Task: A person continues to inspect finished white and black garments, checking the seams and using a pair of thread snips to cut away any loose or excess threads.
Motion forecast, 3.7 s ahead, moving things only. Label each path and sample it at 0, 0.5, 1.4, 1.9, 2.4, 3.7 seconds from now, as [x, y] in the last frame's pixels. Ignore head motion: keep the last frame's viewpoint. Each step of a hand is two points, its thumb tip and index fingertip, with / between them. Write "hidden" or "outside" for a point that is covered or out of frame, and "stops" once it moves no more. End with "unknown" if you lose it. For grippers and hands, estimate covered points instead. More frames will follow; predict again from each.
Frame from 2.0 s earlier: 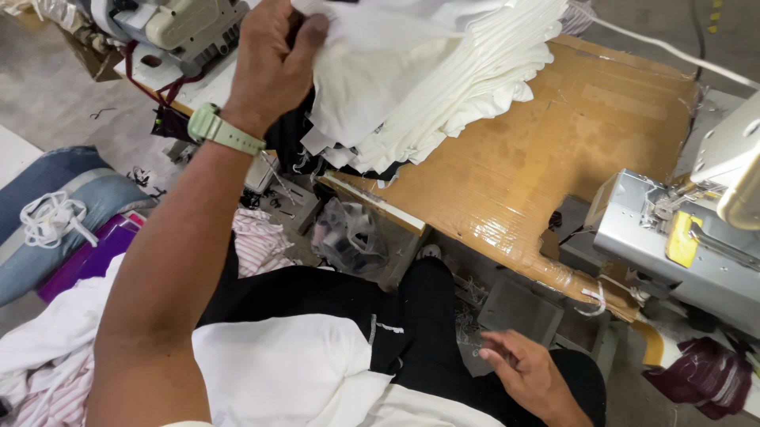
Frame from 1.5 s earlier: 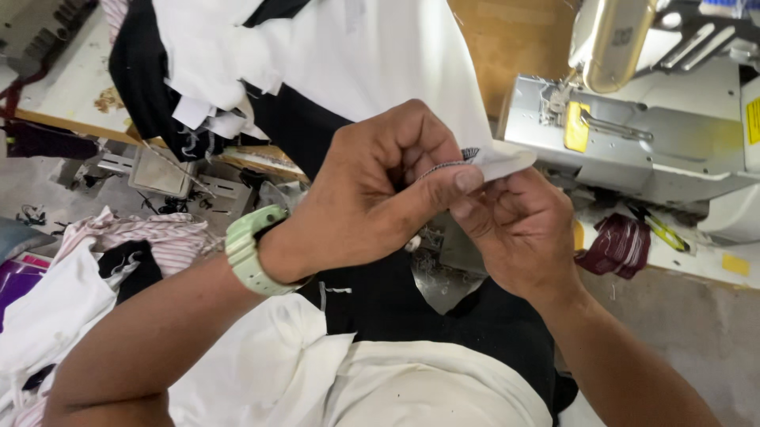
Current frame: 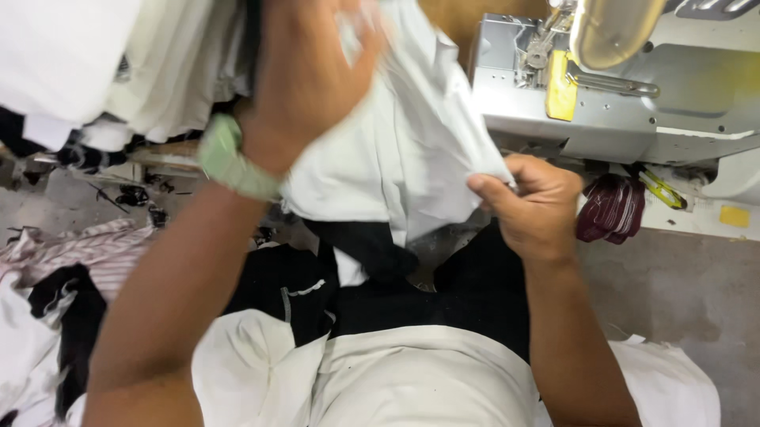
white and black garment: [386, 166] [357, 101] [381, 89] [371, 148] [363, 144] [391, 184]
left hand: [353, 35]/[347, 36] [512, 77]/[524, 57] [458, 163]/[451, 151] [438, 190]/[444, 180] [435, 187]/[420, 204] [363, 159]/[368, 170]
right hand: [472, 182]/[484, 192] [450, 172]/[463, 178] [450, 181]/[457, 179] [454, 182]/[475, 178] [462, 198]/[480, 189] [477, 187]/[477, 205]

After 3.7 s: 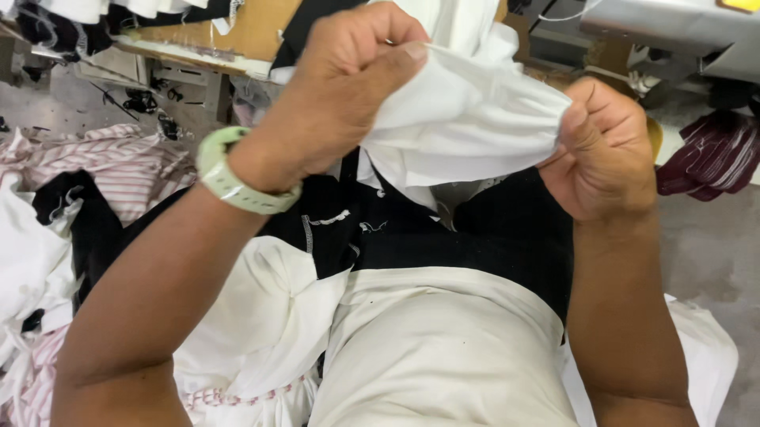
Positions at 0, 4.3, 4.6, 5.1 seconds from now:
white and black garment: [457, 101] [532, 77] [492, 87] [507, 122]
left hand: [432, 58]/[433, 76] outside/[475, 7] [495, 181]/[478, 152] [431, 171]/[418, 182]
right hand: [574, 114]/[561, 140] [537, 146]/[530, 148] [517, 163]/[521, 182] [555, 176]/[555, 155]

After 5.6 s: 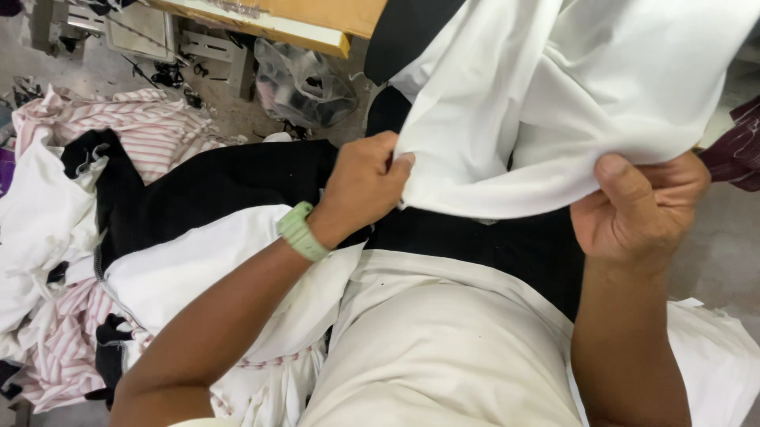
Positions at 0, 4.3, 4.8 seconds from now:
white and black garment: [546, 101] [523, 20] [566, 54]
right hand: [609, 162]/[619, 129] [700, 8]/[672, 37] [713, 14]/[670, 43]

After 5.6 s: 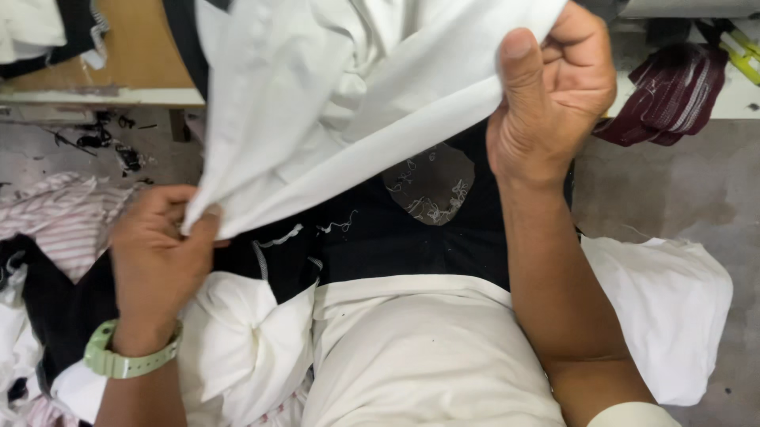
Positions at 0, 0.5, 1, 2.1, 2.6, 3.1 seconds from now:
white and black garment: [344, 89] [340, 124] [406, 87] [430, 36] [412, 35] [367, 36]
left hand: [215, 211]/[205, 200] [241, 278]/[201, 214] [327, 267]/[319, 277] unknown
right hand: [520, 45]/[534, 21] [530, 72]/[582, 19] [528, 70]/[520, 29] [539, 19]/[526, 32] [538, 22]/[528, 31] [532, 30]/[529, 38]

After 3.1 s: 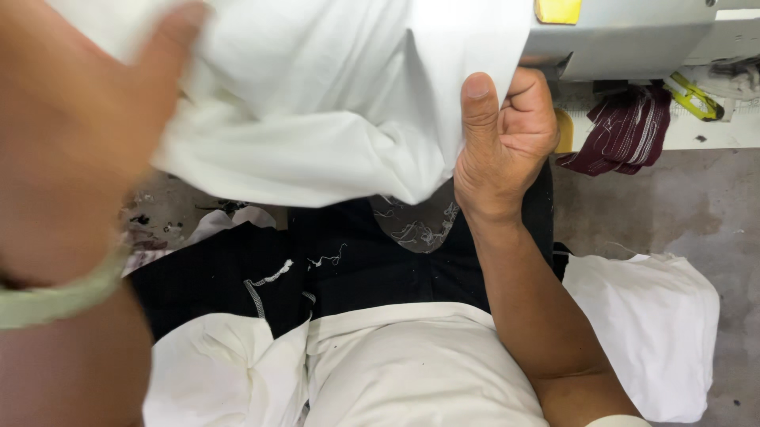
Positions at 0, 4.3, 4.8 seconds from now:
white and black garment: [338, 95] [372, 65] hidden
left hand: [185, 13]/[15, 3] outside unknown
right hand: [479, 92]/[482, 94] [458, 154]/[458, 170] [459, 154]/[458, 173]

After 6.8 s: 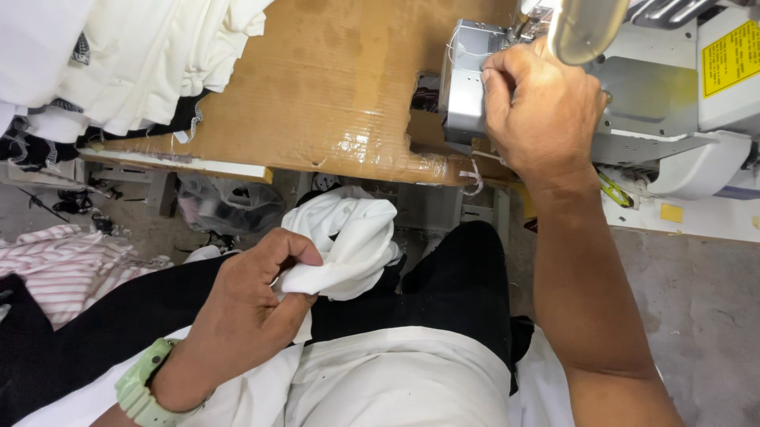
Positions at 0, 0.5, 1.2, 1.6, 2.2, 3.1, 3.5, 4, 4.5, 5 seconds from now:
white and black garment: [344, 240] [334, 247] [322, 282] [257, 270] [314, 280] [324, 277] [343, 290] [361, 295] [333, 291] [309, 325]
left hand: [305, 295]/[315, 279] [263, 289]/[275, 275] [342, 220]/[270, 265] [187, 220]/[8, 332] outside [79, 231]/[57, 237] [119, 252]/[91, 255] [127, 294]/[103, 296] [73, 352]/[75, 366] outside
right hand: [496, 79]/[493, 81] [507, 107]/[514, 127] [382, 278]/[383, 198] [413, 246]/[431, 252] [562, 300]/[560, 305] [568, 302]/[584, 290] [573, 297]/[583, 293] [587, 319]/[564, 306] [528, 255]/[544, 242] [328, 356]/[338, 354]

